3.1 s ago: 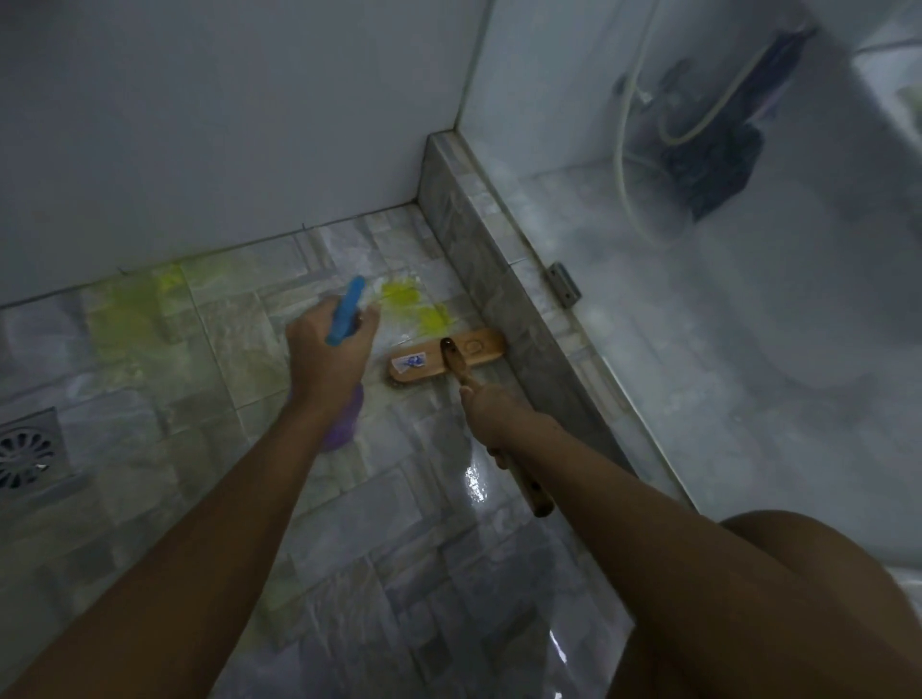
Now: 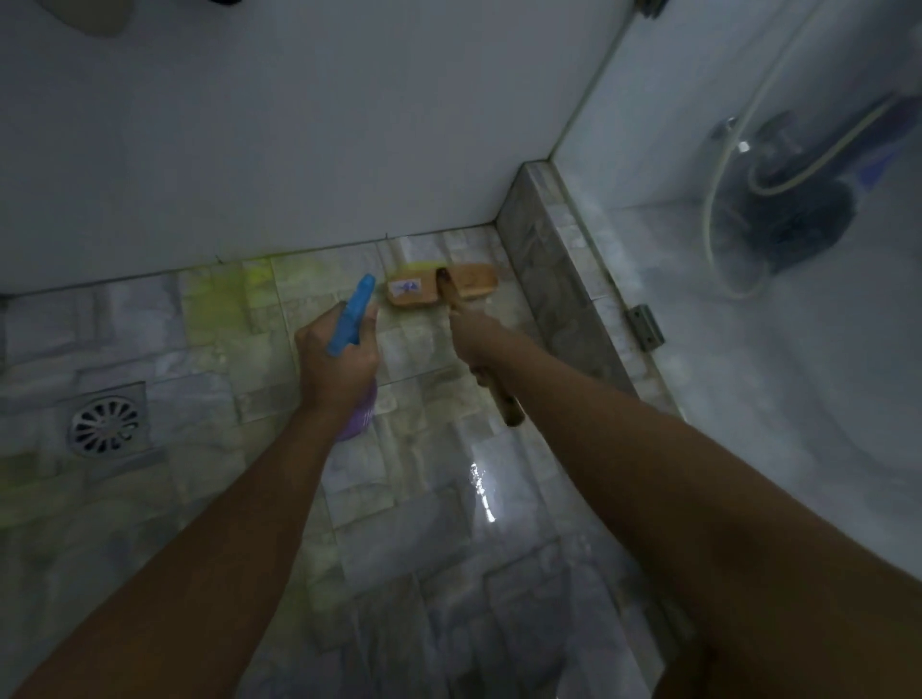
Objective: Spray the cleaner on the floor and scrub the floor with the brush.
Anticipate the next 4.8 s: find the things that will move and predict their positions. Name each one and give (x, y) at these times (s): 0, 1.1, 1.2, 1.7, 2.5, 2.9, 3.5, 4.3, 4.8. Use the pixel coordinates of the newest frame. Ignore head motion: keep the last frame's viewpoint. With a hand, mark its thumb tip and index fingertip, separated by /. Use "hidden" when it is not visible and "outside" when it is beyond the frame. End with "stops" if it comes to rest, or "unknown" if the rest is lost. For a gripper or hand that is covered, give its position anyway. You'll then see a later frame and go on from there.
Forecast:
purple spray bottle with blue nozzle: (354, 363) (308, 436) (299, 433) (230, 403) (220, 409) (119, 462) (103, 466) (86, 480) (80, 479)
wooden scrub brush: (458, 308) (439, 412) (439, 405) (437, 297) (336, 335) (292, 339) (230, 290) (281, 390) (269, 392)
left hand: (367, 311)/(358, 336) (361, 364)/(340, 395) (350, 358)/(329, 390) (262, 324)/(249, 365) (232, 334)/(217, 361) (158, 361)/(132, 397) (118, 371)/(105, 404) (74, 395)/(72, 423) (64, 398)/(60, 426)
right hand: (463, 320)/(464, 322) (440, 430)/(450, 451) (440, 415)/(450, 441) (441, 321)/(438, 333) (338, 351)/(343, 350) (296, 352)/(314, 363) (234, 313)/(246, 321) (280, 410)/(309, 434) (271, 407)/(298, 429)

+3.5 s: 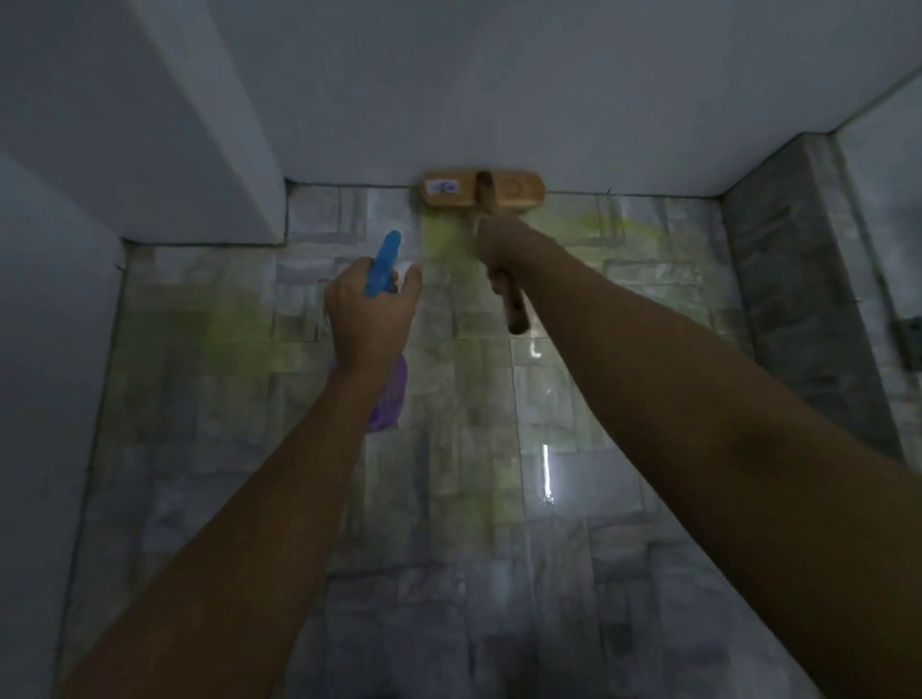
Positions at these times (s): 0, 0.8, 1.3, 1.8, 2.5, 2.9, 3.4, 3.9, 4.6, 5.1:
purple spray bottle with blue nozzle: (383, 343) (371, 351) (367, 349) (346, 382) (63, 617) (8, 657) (6, 659) (11, 654) (132, 601) (168, 570)
wooden scrub brush: (491, 213) (520, 317) (511, 315) (469, 291) (357, 443) (180, 351) (165, 324) (192, 330) (271, 396) (306, 401)
left hand: (413, 264)/(394, 291) (376, 277)/(370, 300) (369, 278)/(363, 300) (373, 310)/(360, 332) (62, 507)/(64, 561) outside/(3, 598) outside/(3, 609) outside (111, 516)/(117, 557) (181, 472)/(171, 504)
right hand: (493, 236)/(490, 247) (520, 334)/(531, 364) (515, 330)/(523, 357) (476, 308)/(483, 313) (370, 457)/(386, 459) (198, 367)/(218, 363) (199, 349)/(215, 346) (216, 352)/(231, 348) (292, 413)/(308, 410) (331, 424)/(338, 417)

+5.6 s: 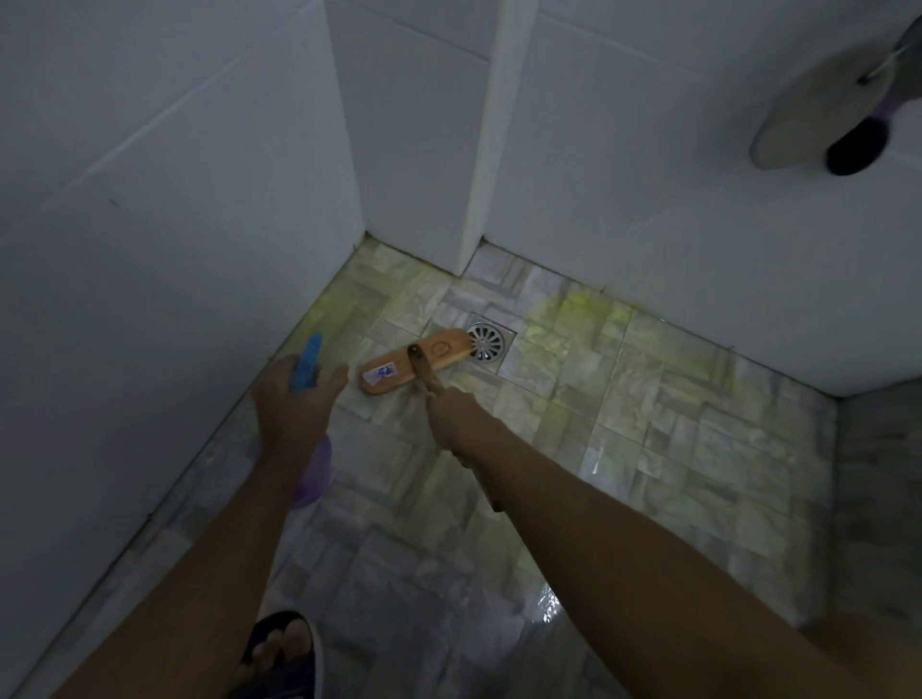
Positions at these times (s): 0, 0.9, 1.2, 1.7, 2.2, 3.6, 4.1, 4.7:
purple spray bottle with blue nozzle: (303, 429) (282, 436) (277, 436) (263, 441) (268, 436) (220, 413) stops
wooden scrub brush: (432, 383) (433, 392) (419, 390) (415, 387) (410, 386) (379, 352) (386, 334) (385, 355)
left hand: (340, 369)/(317, 384) (311, 370)/(295, 378) (282, 355)/(284, 397) (272, 365)/(264, 400) (275, 361)/(271, 395) (213, 344)/(211, 354) (211, 348)/(216, 361) (212, 346)/(220, 363)
right hand: (438, 411)/(441, 410) (432, 412)/(446, 425) (417, 404)/(431, 419) (410, 400)/(430, 415) (406, 400)/(427, 413) (390, 366)/(407, 370) (401, 341)/(420, 344) (403, 369)/(423, 372)

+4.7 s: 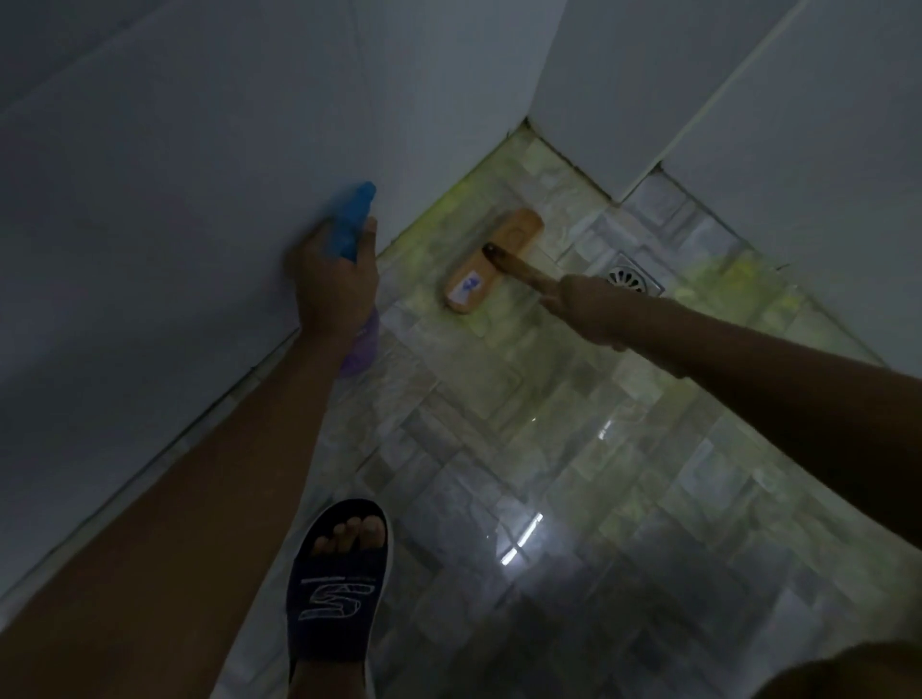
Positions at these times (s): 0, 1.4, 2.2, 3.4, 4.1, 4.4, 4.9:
purple spray bottle with blue nozzle: (351, 288) (300, 329) (340, 344) (496, 345) (523, 330) (586, 328) (601, 290)
wooden scrub brush: (527, 274) (462, 250) (625, 402) (659, 457) (735, 417) (730, 351) (742, 285)
left hand: (365, 210)/(358, 233) (334, 260)/(317, 292) (411, 301)/(391, 319) (567, 305)/(541, 312) (599, 305)/(571, 307) (662, 300)/(634, 305) (674, 262)/(644, 262)
right hand: (547, 296)/(561, 305) (487, 282)/(488, 279) (631, 438)/(637, 447) (659, 476)/(646, 479) (727, 427)/(716, 449) (733, 363)/(715, 373) (740, 307)/(719, 322)

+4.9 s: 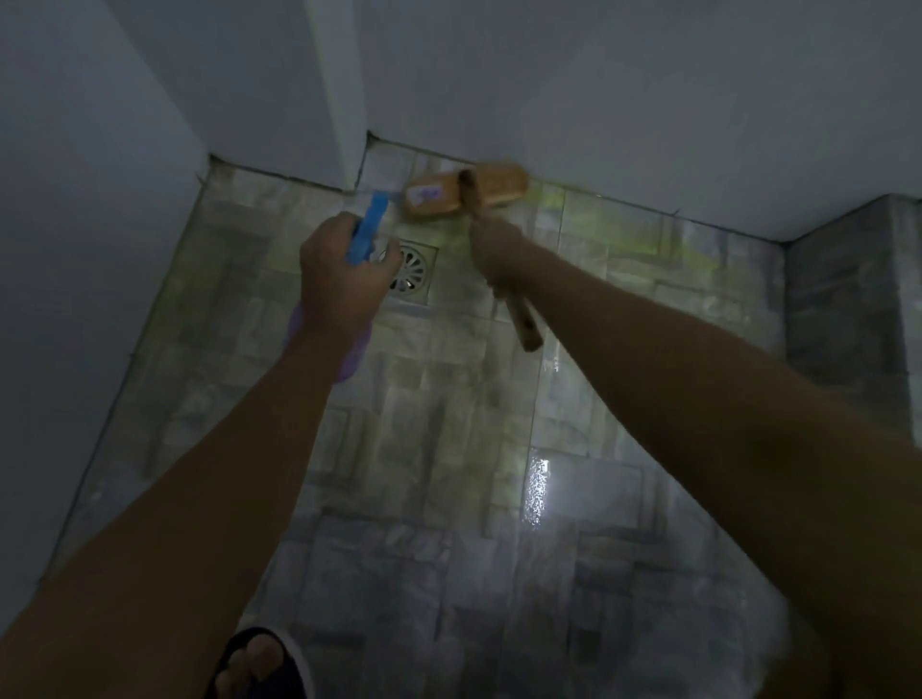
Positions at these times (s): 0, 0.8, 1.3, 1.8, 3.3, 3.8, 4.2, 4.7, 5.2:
purple spray bottle with blue nozzle: (343, 297) (333, 295) (338, 295) (427, 299) (515, 287) (508, 297) (458, 371) (473, 388) (479, 389)
wooden scrub brush: (480, 216) (546, 238) (565, 230) (654, 328) (642, 294) (620, 317) (633, 357) (649, 410) (661, 399)
left hand: (389, 235)/(367, 249) (366, 235)/(353, 251) (371, 216)/(356, 249) (505, 257)/(479, 280) (570, 232)/(546, 260) (552, 244)/(530, 273) (537, 351)/(512, 357) (563, 374)/(528, 387) (554, 359)/(523, 365)
right hand: (489, 237)/(485, 258) (540, 265)/(542, 278) (562, 259)/(551, 273) (646, 334)/(647, 364) (641, 302)/(634, 324) (622, 330)/(612, 351) unknown

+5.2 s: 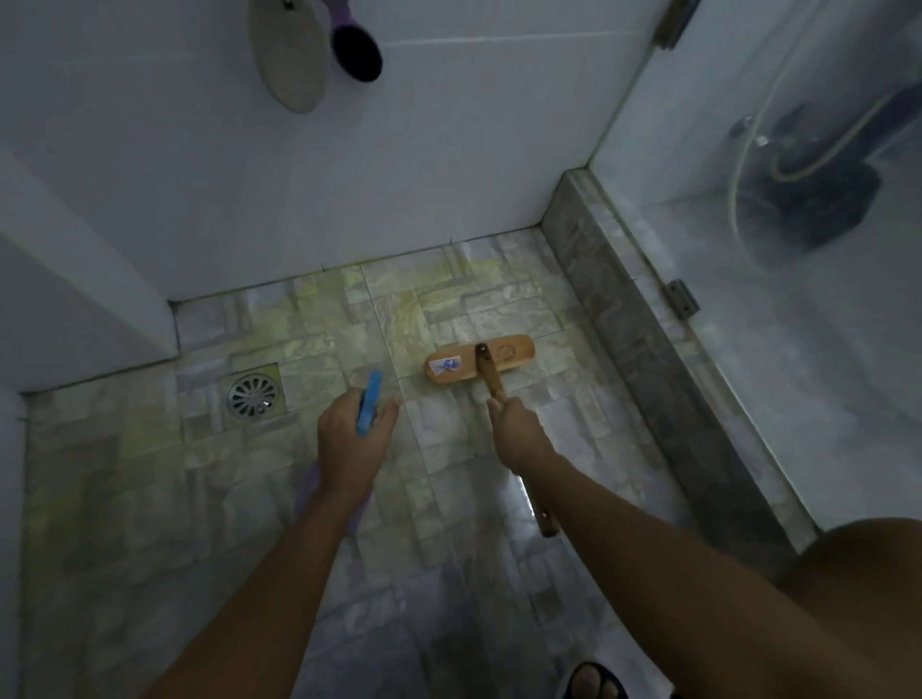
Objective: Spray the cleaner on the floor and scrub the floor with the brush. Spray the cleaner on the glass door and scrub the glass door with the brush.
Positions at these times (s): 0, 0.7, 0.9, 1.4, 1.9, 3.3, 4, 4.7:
purple spray bottle with blue nozzle: (346, 458) (374, 434) (378, 426) (488, 274) hidden hidden hidden hidden
wooden scrub brush: (494, 385) (525, 416) (524, 426) (682, 256) hidden hidden hidden hidden
left hand: (393, 403)/(371, 421) (398, 387)/(396, 396) (409, 387)/(408, 398) (509, 206)/(509, 212) unknown
right hand: (493, 400)/(499, 419) (523, 441)/(525, 462) (521, 437)/(522, 465) (692, 310)/(694, 363) unknown

